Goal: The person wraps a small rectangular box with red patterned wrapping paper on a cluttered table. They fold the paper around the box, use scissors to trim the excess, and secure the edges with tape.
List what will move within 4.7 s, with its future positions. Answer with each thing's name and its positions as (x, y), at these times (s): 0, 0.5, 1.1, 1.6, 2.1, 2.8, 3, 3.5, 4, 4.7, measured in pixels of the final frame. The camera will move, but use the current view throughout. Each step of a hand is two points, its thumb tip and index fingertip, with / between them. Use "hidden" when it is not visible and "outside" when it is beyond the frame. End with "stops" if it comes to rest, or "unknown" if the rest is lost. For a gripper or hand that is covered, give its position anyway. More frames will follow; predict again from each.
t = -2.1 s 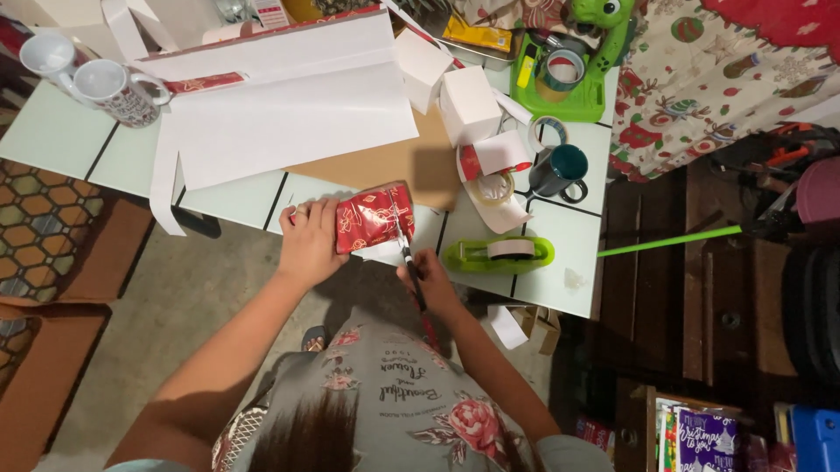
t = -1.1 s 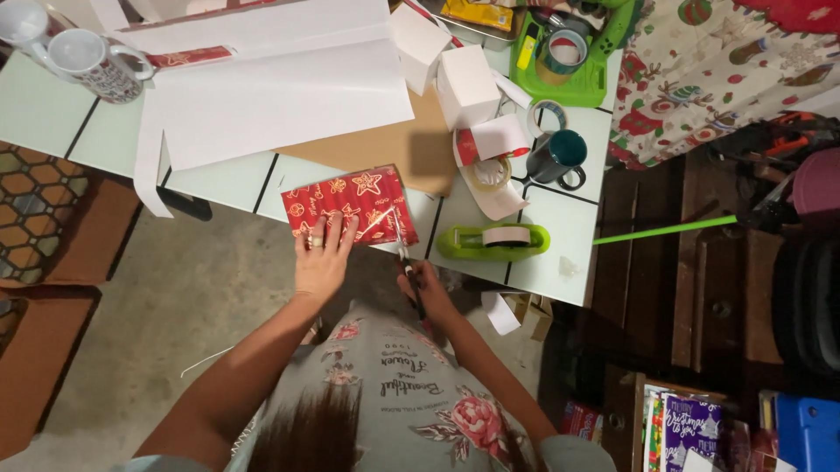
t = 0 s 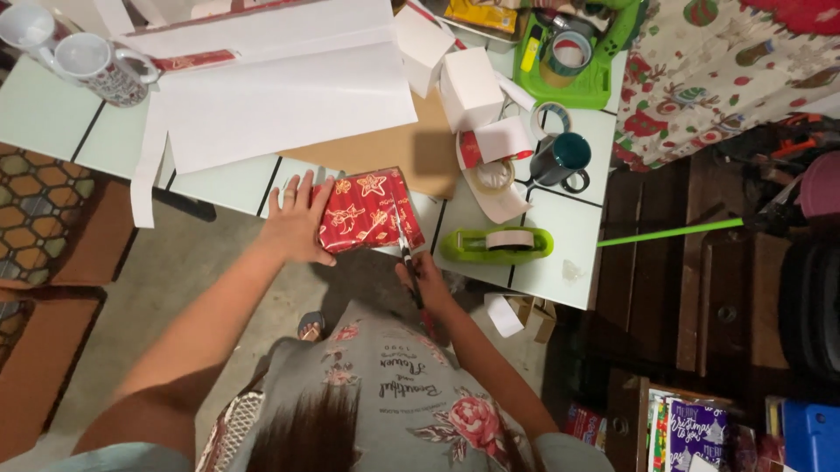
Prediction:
box wrapped in red patterned paper: (352, 212) (354, 212) (354, 212) (357, 210) (351, 195) (350, 214) (343, 205) (324, 183) (324, 178) (321, 197)
black and white handled scissors: (407, 256) (405, 248) (405, 240) (405, 241) (408, 234) (407, 247) (412, 235) (425, 237) (428, 235) (452, 244)
left hand: (331, 268)/(331, 180) (345, 260)/(334, 179) (364, 250)/(334, 180) (363, 249)/(345, 176) (361, 241)/(323, 164) (327, 243)/(308, 233) (330, 250)/(299, 213) (314, 251)/(261, 190) (311, 249)/(256, 185) (305, 247)/(235, 183)
right hand: (397, 262)/(412, 266) (392, 252)/(410, 254) (386, 242)/(399, 251) (388, 238)/(400, 259) (395, 239)/(411, 243) (394, 255)/(414, 249) (401, 259)/(422, 247) (413, 259)/(428, 241) (420, 263)/(437, 244) (453, 276)/(453, 254)

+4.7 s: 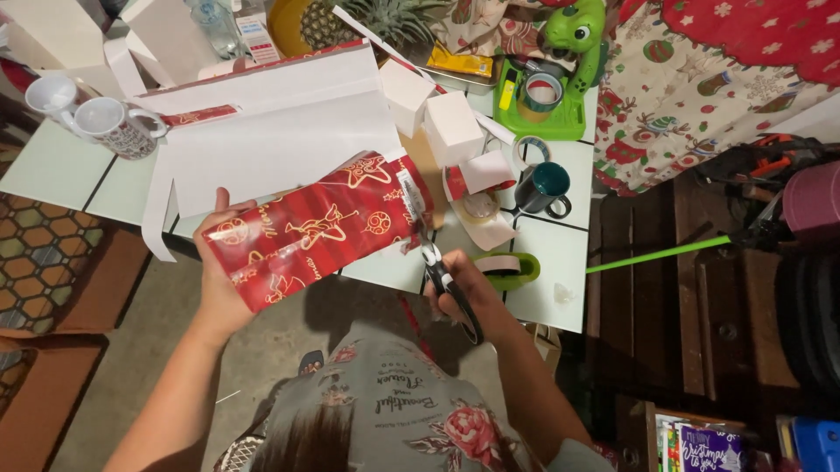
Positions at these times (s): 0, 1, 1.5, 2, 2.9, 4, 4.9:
box wrapped in red patterned paper: (312, 229) (323, 252) (323, 252) (296, 223) (312, 200) (304, 211) (332, 226)
black and white handled scissors: (437, 269) (450, 272) (443, 267) (399, 240) (409, 229) stops
left hand: (298, 276)/(233, 218) (304, 284)/(239, 236) (306, 285)/(239, 241) (299, 277)/(278, 241) (273, 236)/(279, 189) (291, 256)/(304, 201) (311, 221)/(297, 220)
right hand: (438, 298)/(438, 278) (463, 315)/(449, 285) (447, 309)/(454, 287) (394, 259)/(406, 243) (298, 238)/(346, 191) (291, 237)/(337, 196) (300, 278)/(305, 270)

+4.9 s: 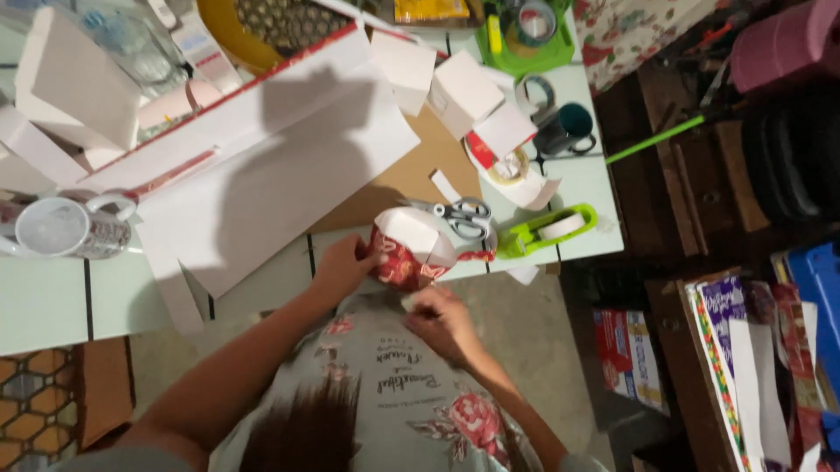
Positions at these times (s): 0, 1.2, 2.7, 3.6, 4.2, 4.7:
left hand: (388, 256)/(364, 257) (381, 221)/(364, 230) (404, 297)/(424, 259) (412, 259)/(405, 213) (411, 247)/(397, 228) (400, 249)/(402, 221)
right hand: (405, 316)/(409, 307) (381, 280)/(379, 254) (450, 254)/(450, 276) (393, 293)/(424, 248) (388, 293)/(435, 246) (387, 294)/(424, 243)

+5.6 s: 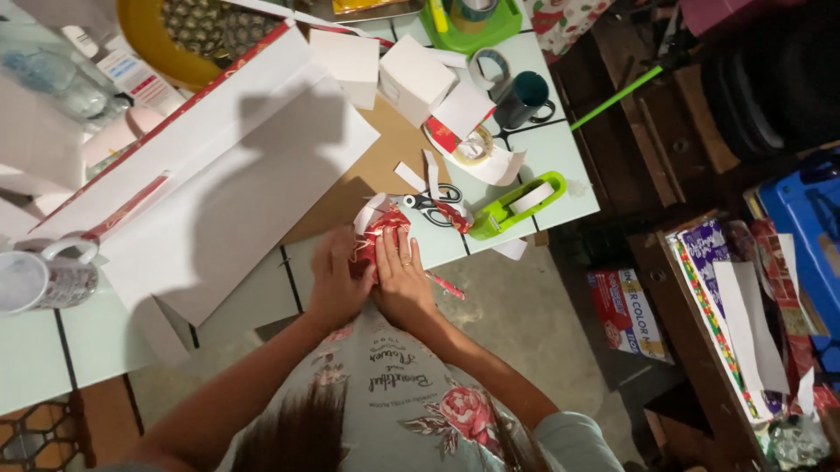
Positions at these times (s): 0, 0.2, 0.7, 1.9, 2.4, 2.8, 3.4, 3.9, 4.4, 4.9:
left hand: (376, 261)/(348, 229) (391, 290)/(401, 275) (389, 293)/(400, 271) (391, 244)/(390, 215) (389, 242)/(380, 221) (390, 256)/(376, 215) (395, 249)/(380, 220) (358, 263)/(328, 217) (364, 260)/(355, 227) (385, 270)/(381, 237)
right hand: (372, 278)/(377, 238) (374, 276)/(377, 233) (398, 273)/(396, 215) (394, 219)/(391, 207) (383, 205)/(381, 208) (396, 223)/(394, 210) (397, 203)/(397, 203) (374, 261)/(371, 234) (371, 263)/(372, 236) (378, 264)/(396, 221)

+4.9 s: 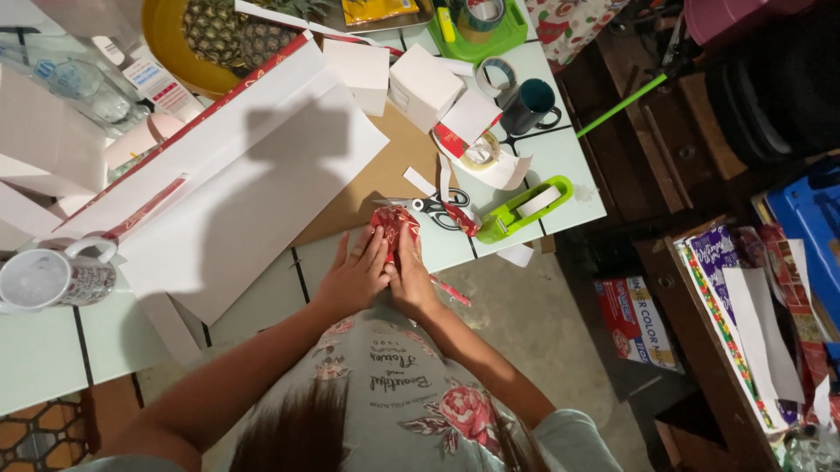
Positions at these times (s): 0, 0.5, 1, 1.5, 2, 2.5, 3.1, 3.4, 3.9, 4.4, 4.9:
left hand: (391, 273)/(388, 240) (394, 282)/(395, 250) (381, 226)/(389, 201) (391, 229)/(387, 216) (392, 228)/(396, 211) (398, 227)/(397, 215) (394, 211)/(405, 214) (398, 205)/(406, 203) (397, 215)/(392, 209) (408, 213)/(401, 207) (411, 210)/(407, 215)
right hand: (384, 266)/(402, 224) (379, 262)/(376, 241) (374, 276)/(381, 248) (384, 258)/(385, 237) (384, 252)/(386, 240) (386, 246)/(391, 226) stops

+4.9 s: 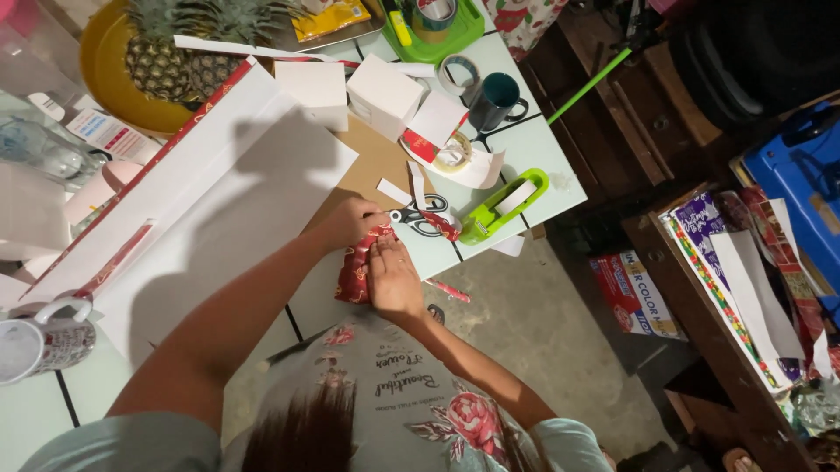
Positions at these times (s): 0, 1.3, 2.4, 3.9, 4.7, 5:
left hand: (385, 222)/(382, 228) (369, 268)/(371, 256) (341, 232)/(338, 209) (325, 250)/(324, 230) (346, 253)/(337, 257) (348, 251)/(338, 251)
right hand: (359, 265)/(370, 242) (387, 262)/(388, 242) (384, 241)/(370, 229) (366, 271)/(355, 249) (379, 278)/(353, 284) (377, 243)/(358, 215)

